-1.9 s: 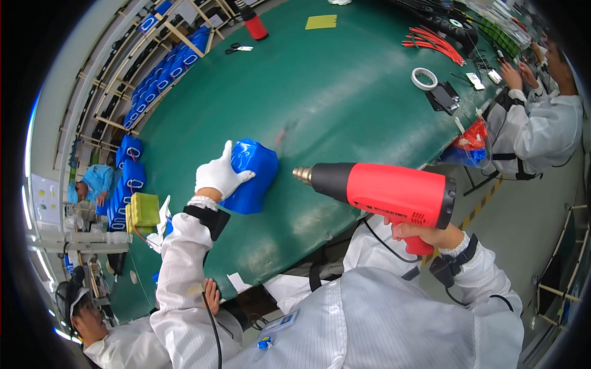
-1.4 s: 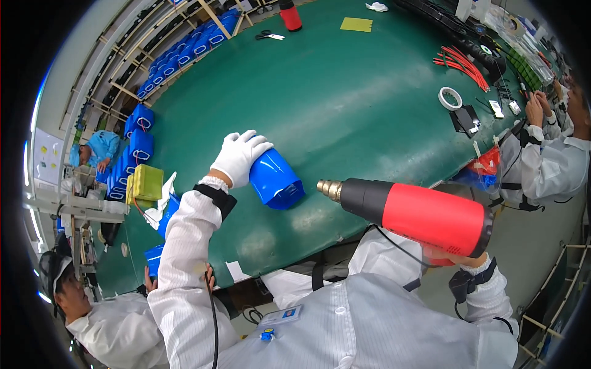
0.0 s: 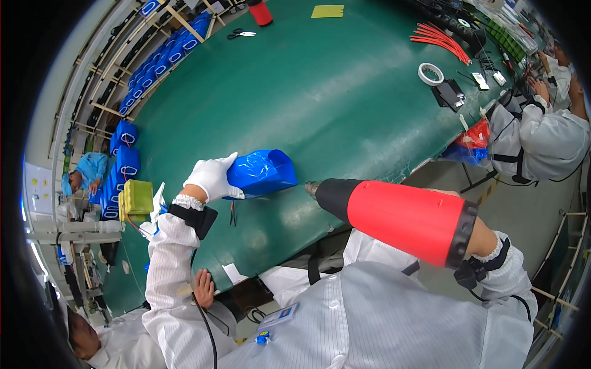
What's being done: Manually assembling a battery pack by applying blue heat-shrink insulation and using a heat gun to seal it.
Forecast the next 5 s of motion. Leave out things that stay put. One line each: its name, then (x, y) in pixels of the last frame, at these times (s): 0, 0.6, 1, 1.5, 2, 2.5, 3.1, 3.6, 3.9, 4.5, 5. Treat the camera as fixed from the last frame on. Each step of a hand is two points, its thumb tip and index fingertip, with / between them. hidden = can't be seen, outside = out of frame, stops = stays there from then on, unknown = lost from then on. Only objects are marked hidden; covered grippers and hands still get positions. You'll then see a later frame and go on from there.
blue shrink-wrapped battery pack: (260, 173) (260, 173) (259, 174) (255, 174) (255, 173) (261, 169) (269, 166) (273, 163) (276, 158) (271, 164) (272, 163)
red and black heat gun: (397, 216) (386, 218) (385, 205) (392, 190) (397, 191) (404, 183) (400, 176) (337, 195) (372, 187) (392, 146) (364, 130)
left hand: (241, 197)/(234, 153) (240, 197)/(232, 154) (239, 198)/(231, 154) (239, 197)/(232, 153) (241, 196)/(234, 155) (261, 190)/(227, 161) (276, 193)/(248, 183) (275, 193)/(248, 179) (279, 189)/(249, 173) (274, 194)/(246, 179) (274, 194)/(246, 177)
right hand: (420, 257)/(412, 213) (398, 252)/(391, 217) (396, 246)/(393, 217) (405, 228)/(397, 212) (411, 232)/(408, 208) (413, 229)/(413, 207) (406, 227)/(394, 199) (186, 211)/(192, 190) (200, 205)/(205, 180) (424, 224)/(415, 185) (400, 206)/(389, 162)

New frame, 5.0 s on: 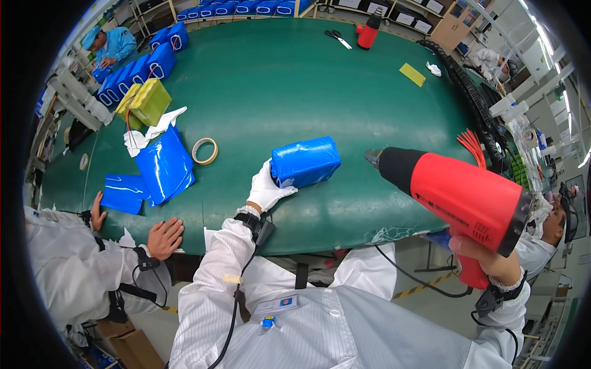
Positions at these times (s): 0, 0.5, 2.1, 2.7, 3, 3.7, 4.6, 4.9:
blue shrink-wrapped battery pack: (305, 161) (303, 163) (295, 161) (303, 163) (302, 163) (300, 168) (291, 169) (292, 170)
red and black heat gun: (454, 193) (416, 179) (464, 204) (451, 195) (426, 204) (419, 231) (415, 232) (411, 246)
left hand: (295, 189)/(276, 159) (296, 190)/(277, 159) (339, 182)/(335, 141) (263, 186)/(248, 151) (286, 181)/(278, 141) (303, 155)/(300, 130) (293, 143)/(287, 130) (292, 143)/(285, 130)
right hand: (454, 246)/(455, 218) (423, 247)/(420, 212) (461, 260)/(461, 237) (450, 252)/(450, 221) (441, 266)/(436, 241) (424, 275)/(432, 239) (419, 276)/(432, 235) (421, 281)/(430, 243)

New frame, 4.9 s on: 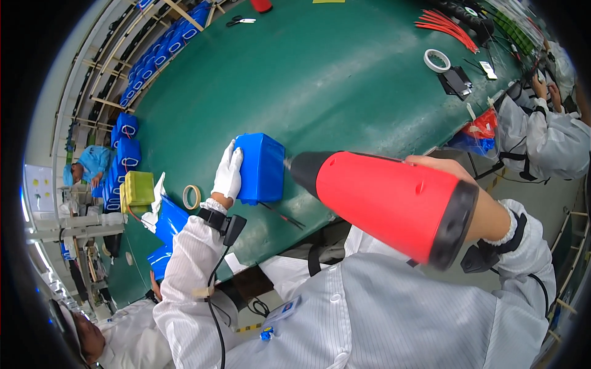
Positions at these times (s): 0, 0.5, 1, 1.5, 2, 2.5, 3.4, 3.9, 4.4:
red and black heat gun: (381, 198) (383, 228) (382, 243) (392, 215) (385, 173) (376, 159) (391, 179) (382, 174) (379, 197)
right hand: (418, 236)/(403, 185) (415, 259)/(404, 213) (421, 268)/(405, 227) (429, 247)/(411, 193) (415, 213)/(410, 159) (407, 201)/(401, 161) (422, 220)/(416, 179) (415, 212)/(408, 163) (408, 226)/(401, 190)

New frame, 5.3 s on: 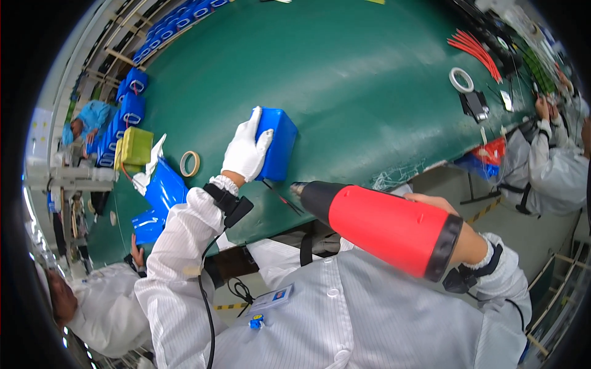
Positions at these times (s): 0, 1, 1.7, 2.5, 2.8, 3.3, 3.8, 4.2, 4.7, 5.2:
blue shrink-wrapped battery pack: (275, 144) (275, 139) (253, 155) (256, 154) (258, 153) (257, 153) (291, 138) (291, 166) (286, 145) (278, 137)
red and black heat gun: (380, 222) (399, 179) (390, 159) (392, 184) (355, 118) (323, 117) (486, 154) (464, 198) (443, 186) (424, 186)
left hand: (269, 130)/(256, 107) (282, 138)/(253, 112) (237, 158)/(243, 152) (233, 146)/(246, 149) (233, 147)/(247, 149) (241, 152)/(248, 150) (290, 156)/(277, 133) (298, 186)/(307, 173) (312, 178)/(259, 146) (279, 171)/(251, 145)
right hand: (405, 258)/(399, 220) (417, 222)/(415, 178) (409, 205)/(404, 189) (430, 240)/(413, 191) (398, 172)/(374, 130) (375, 165)/(352, 134) (487, 207)/(484, 185) (473, 225)/(470, 199) (456, 228)/(449, 205) (440, 253)/(430, 208)

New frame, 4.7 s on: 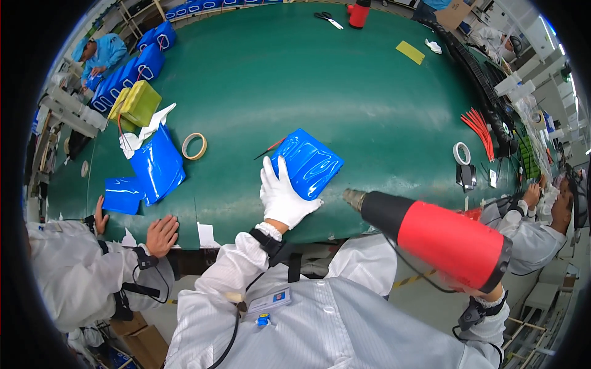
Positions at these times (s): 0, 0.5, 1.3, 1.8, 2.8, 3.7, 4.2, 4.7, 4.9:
blue shrink-wrapped battery pack: (306, 164) (294, 153) stops
red and black heat gun: (439, 236) (439, 233) (418, 231) (444, 222) (402, 109) (351, 88) (328, 93) (410, 127) (398, 129)
left hand: (317, 203)/(277, 156) (283, 186)/(262, 151) (284, 186)/(269, 162) (282, 186)/(271, 182) (281, 187)/(270, 188) stops
right hand: (442, 270)/(441, 251) (442, 283)/(440, 250) (442, 285)/(433, 257) (443, 285)/(444, 256) (415, 180)/(416, 165) (359, 149)/(361, 130) (338, 163)/(340, 139) (420, 194)/(420, 168) (408, 204)/(410, 171)

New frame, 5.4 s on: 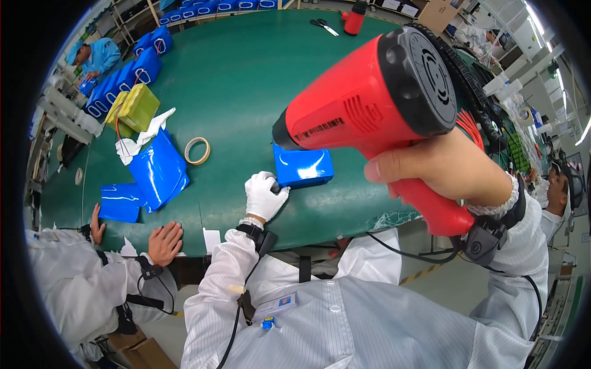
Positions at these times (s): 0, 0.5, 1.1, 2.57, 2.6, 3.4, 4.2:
red and black heat gun: (360, 100) (422, 119) (438, 130) (388, 213) (388, 210) (428, 208) (434, 177)
left hand: (286, 190)/(274, 192) (285, 190)/(274, 192) (282, 189)/(272, 191) (284, 189)/(272, 191) (284, 189)/(272, 191) (285, 189)/(274, 191) (312, 164)/(286, 130)
right hand: (377, 176)/(373, 157) (429, 175)/(424, 154) (442, 181)/(437, 165) (403, 261)/(392, 246) (402, 261)/(393, 248) (433, 272)/(426, 240) (432, 219)/(428, 206)

